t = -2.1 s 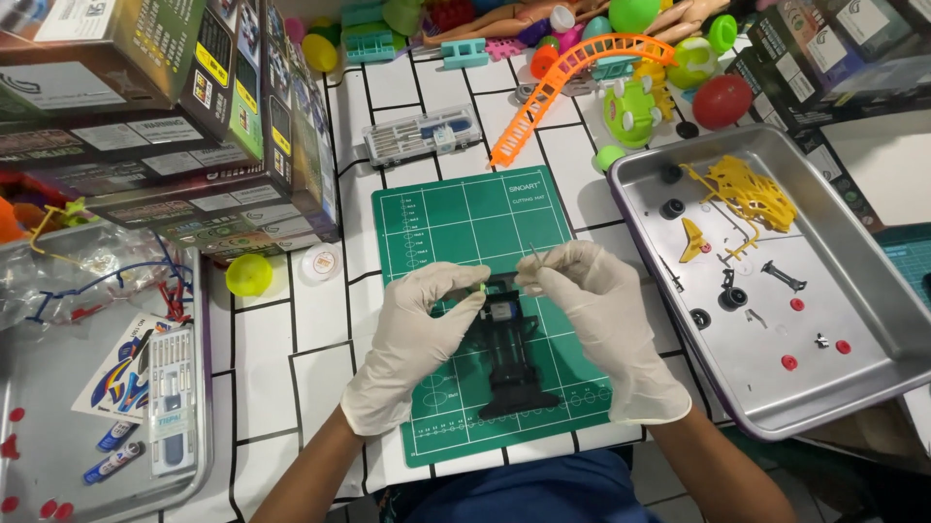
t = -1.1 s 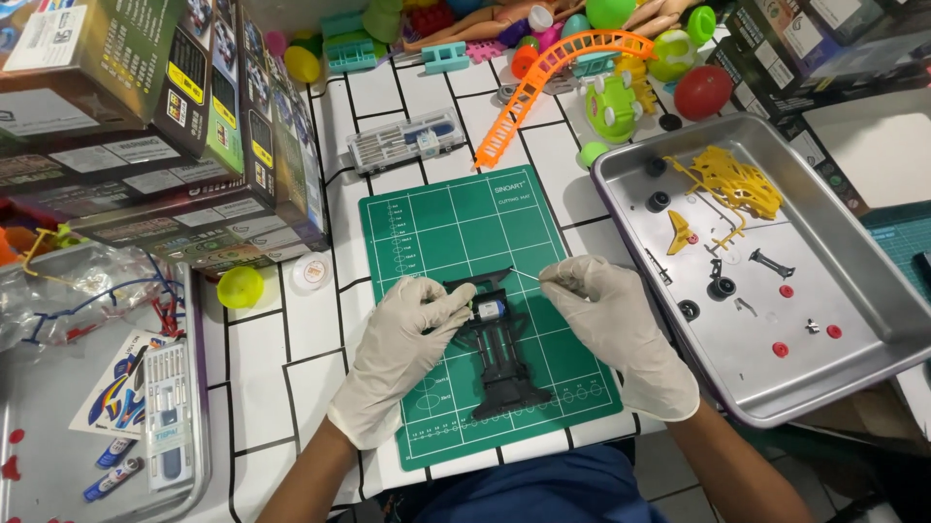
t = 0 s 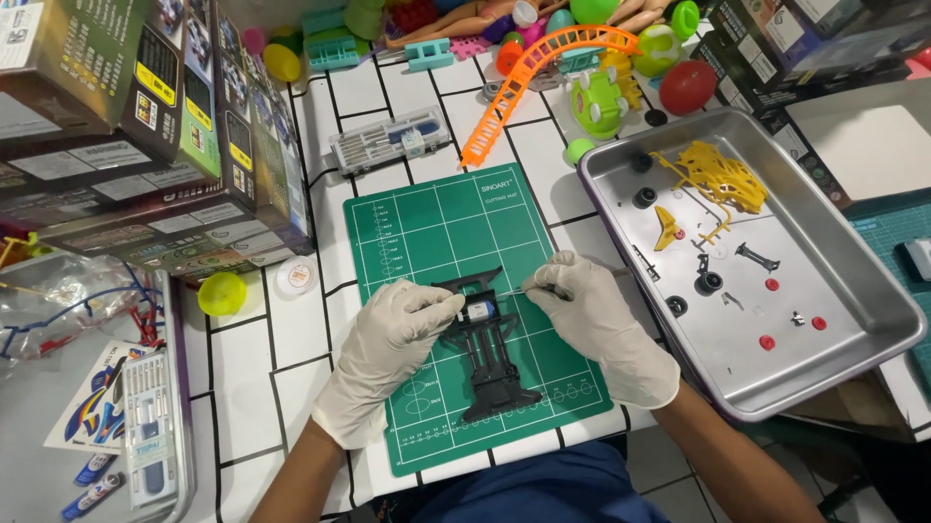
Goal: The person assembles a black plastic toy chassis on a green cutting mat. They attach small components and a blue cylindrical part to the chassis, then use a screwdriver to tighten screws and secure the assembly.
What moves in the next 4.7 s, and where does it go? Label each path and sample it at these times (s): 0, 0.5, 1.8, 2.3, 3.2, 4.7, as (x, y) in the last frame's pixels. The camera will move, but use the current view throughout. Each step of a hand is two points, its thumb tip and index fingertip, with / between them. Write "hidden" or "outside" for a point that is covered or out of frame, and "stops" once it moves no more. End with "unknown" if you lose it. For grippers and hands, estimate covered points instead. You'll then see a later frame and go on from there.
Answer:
thin metal axle: (514, 293) (507, 297) (498, 302) (498, 301) (496, 303) (492, 308)
right hand: (543, 281)/(546, 280) (523, 299)/(521, 290) (519, 305)/(517, 300) (519, 300)/(514, 295) (518, 306)/(513, 302) (520, 310)/(517, 310)

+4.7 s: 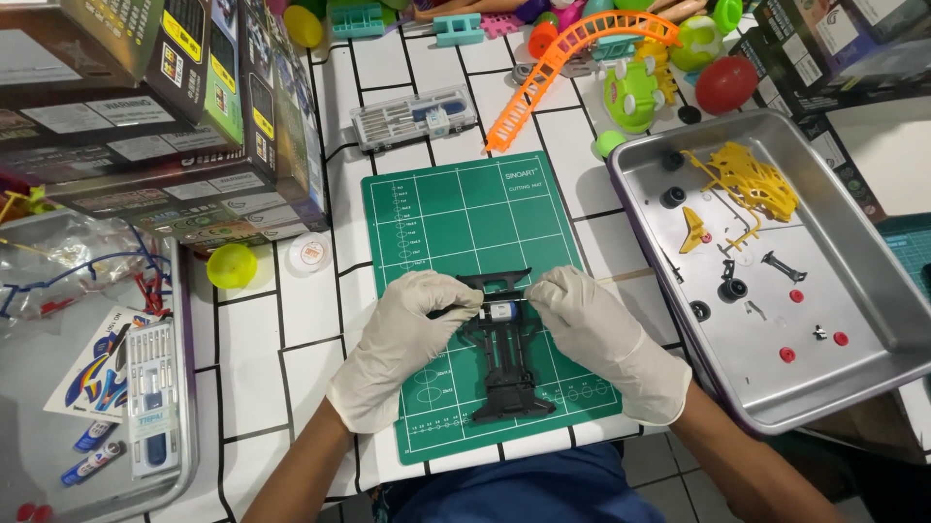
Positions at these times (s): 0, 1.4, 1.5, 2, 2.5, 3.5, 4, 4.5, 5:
clear screwdriver set case: (415, 118) (415, 118) (415, 118) (415, 118) (415, 118) (415, 118) (415, 118) (414, 123) (410, 142)
blue screwdriver handle: (439, 110) (439, 110) (439, 110) (439, 110) (439, 110) (439, 110) (439, 110) (438, 112) (432, 135)
left hand: (478, 308)/(479, 308) (477, 315)/(486, 291) (476, 313)/(485, 291) (478, 311)/(495, 293) (481, 313)/(497, 291) (472, 311)/(469, 308) (460, 328)/(454, 303) (435, 422)/(415, 362) (422, 392)/(407, 335)
right hand: (538, 303)/(535, 303) (531, 304)/(529, 303) (532, 304)/(530, 303) (532, 304)/(528, 301) (533, 304)/(530, 298) (534, 304)/(527, 296) (537, 287)/(530, 256) (451, 147)/(436, 85) (441, 174)/(433, 120)

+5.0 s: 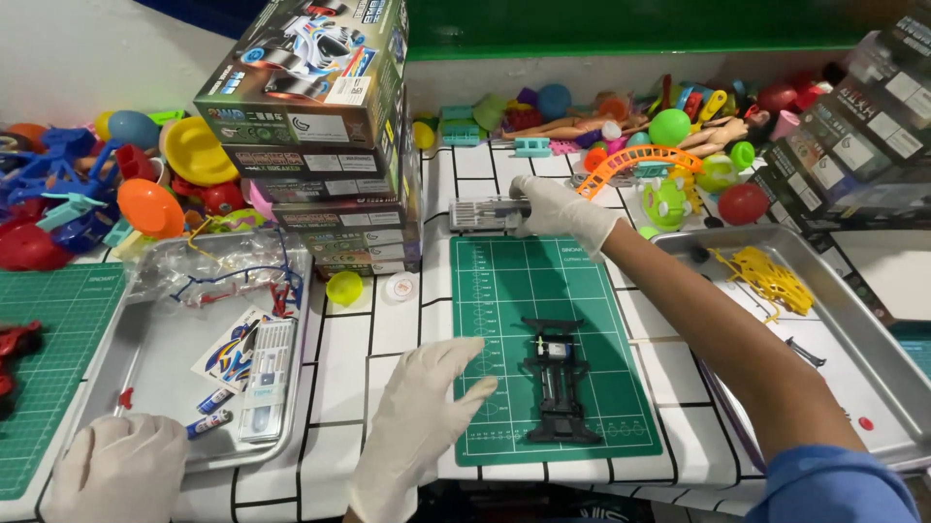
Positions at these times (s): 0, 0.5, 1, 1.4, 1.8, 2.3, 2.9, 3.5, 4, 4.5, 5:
blue screwdriver handle: (509, 212) (516, 215) (519, 214) (506, 223) (492, 232) (465, 248) (276, 337) hidden hidden hidden hidden
left hand: (494, 381)/(484, 340) (474, 246)/(476, 206) (469, 211)/(473, 203) (504, 283)/(479, 245) (500, 281)/(476, 249) (504, 302)/(475, 262) (495, 391)/(450, 335) (492, 389)/(470, 336) (504, 359)/(467, 315) (510, 370)/(468, 311) (507, 369)/(467, 311)
right hand: (515, 237)/(513, 200) (524, 233)/(517, 211) (524, 179)/(522, 198) (507, 215)/(499, 205) (496, 218)/(491, 210) (451, 237)/(445, 228) (277, 308)/(277, 316) (245, 331)/(255, 330) (498, 245)/(499, 250) (521, 220)/(524, 198) (528, 208)/(534, 179)

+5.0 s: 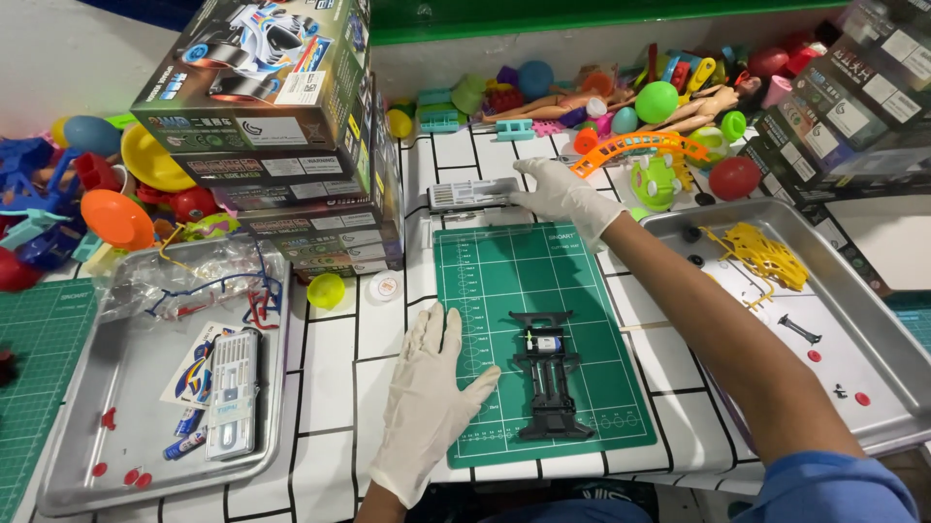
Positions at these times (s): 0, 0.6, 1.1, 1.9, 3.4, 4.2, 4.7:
left hand: (495, 367)/(452, 308) (541, 450)/(520, 420) (528, 445)/(517, 435) (529, 452)/(514, 431) (466, 455)/(445, 410) (478, 457)/(449, 410) (494, 340)/(472, 310)
right hand: (511, 195)/(517, 165) (604, 460)/(599, 404) (573, 444)/(569, 420) (585, 444)/(582, 419) (481, 215)/(485, 212) (499, 241)/(499, 229) (502, 201)/(500, 197)

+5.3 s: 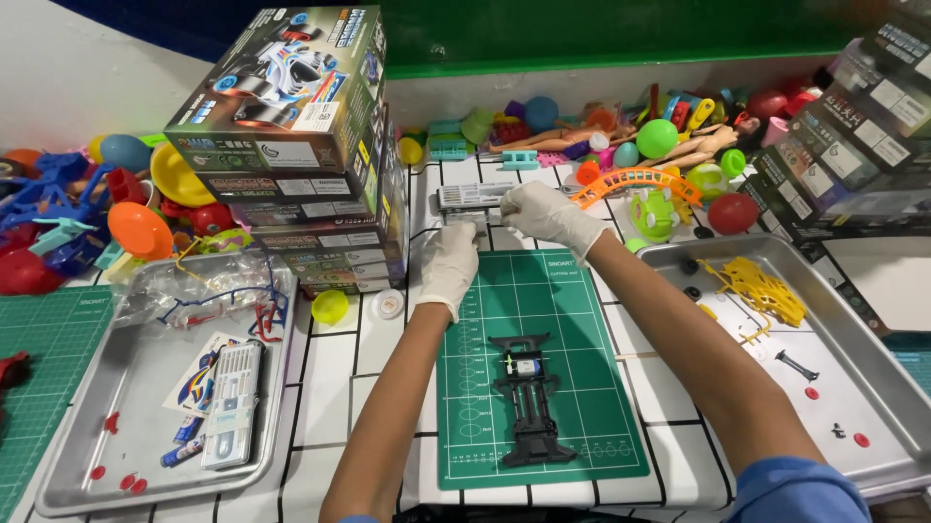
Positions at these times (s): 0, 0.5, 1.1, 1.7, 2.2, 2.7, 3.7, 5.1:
clear screwdriver set case: (480, 196) (482, 191) (479, 206) (481, 209) (486, 213) (487, 211) (475, 217) (482, 214)
left hand: (475, 243)/(474, 244) (469, 242)/(473, 244) (468, 230)/(462, 229) (484, 220)/(488, 227) (473, 229)/(482, 235) (467, 245)/(471, 247) (466, 268)/(463, 257) (510, 464)/(492, 449)
right hand: (507, 224)/(501, 217) (500, 227)/(496, 216) (502, 247)/(491, 241) (493, 225)/(489, 206) (512, 234)/(505, 226) (521, 253)/(513, 244) (494, 242)/(485, 235) (557, 412)/(557, 383)

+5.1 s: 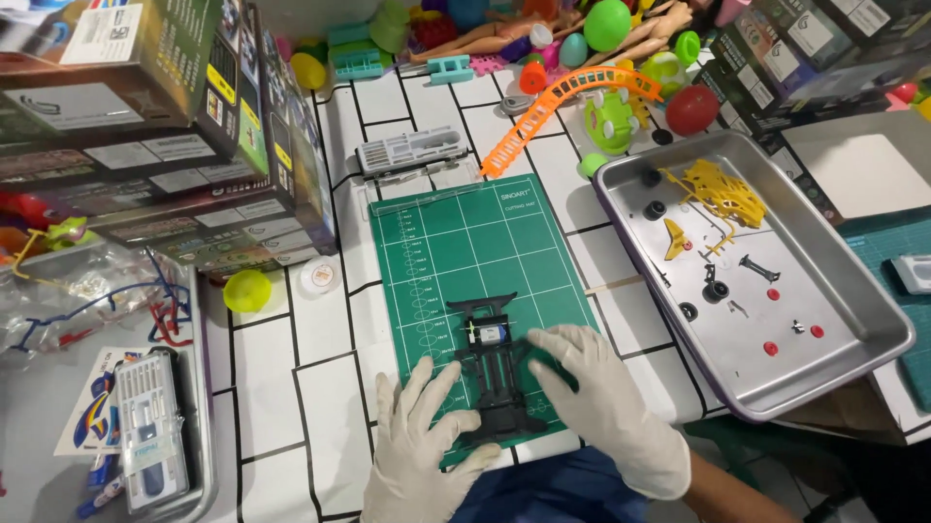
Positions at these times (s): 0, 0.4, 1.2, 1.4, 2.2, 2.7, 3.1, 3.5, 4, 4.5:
black toy car chassis: (493, 369) (500, 371) (499, 372) (496, 372) (504, 371) (506, 371) (506, 370) (505, 370) (508, 365) (513, 363)
black toy wheel: (716, 291) (716, 291) (716, 291) (716, 291) (690, 343) (528, 313) (521, 316) (520, 315) (518, 312) (519, 307)
left hand: (491, 441)/(469, 427) (457, 334)/(454, 320) (465, 339)/(460, 345) (462, 341)/(465, 337) (465, 344)/(467, 343) (465, 346)/(468, 353) (467, 346)/(468, 349) (464, 346)/(464, 351) (463, 340)/(451, 362) (439, 336)/(448, 353)
right hand: (532, 369)/(528, 339) (520, 323)/(517, 315) (533, 321)/(516, 313) (674, 354)/(656, 328) (681, 369)/(692, 327) (529, 327)/(525, 302) (523, 330)/(522, 305) (521, 333)/(522, 306) (521, 329)/(520, 300) (523, 323)/(523, 293)

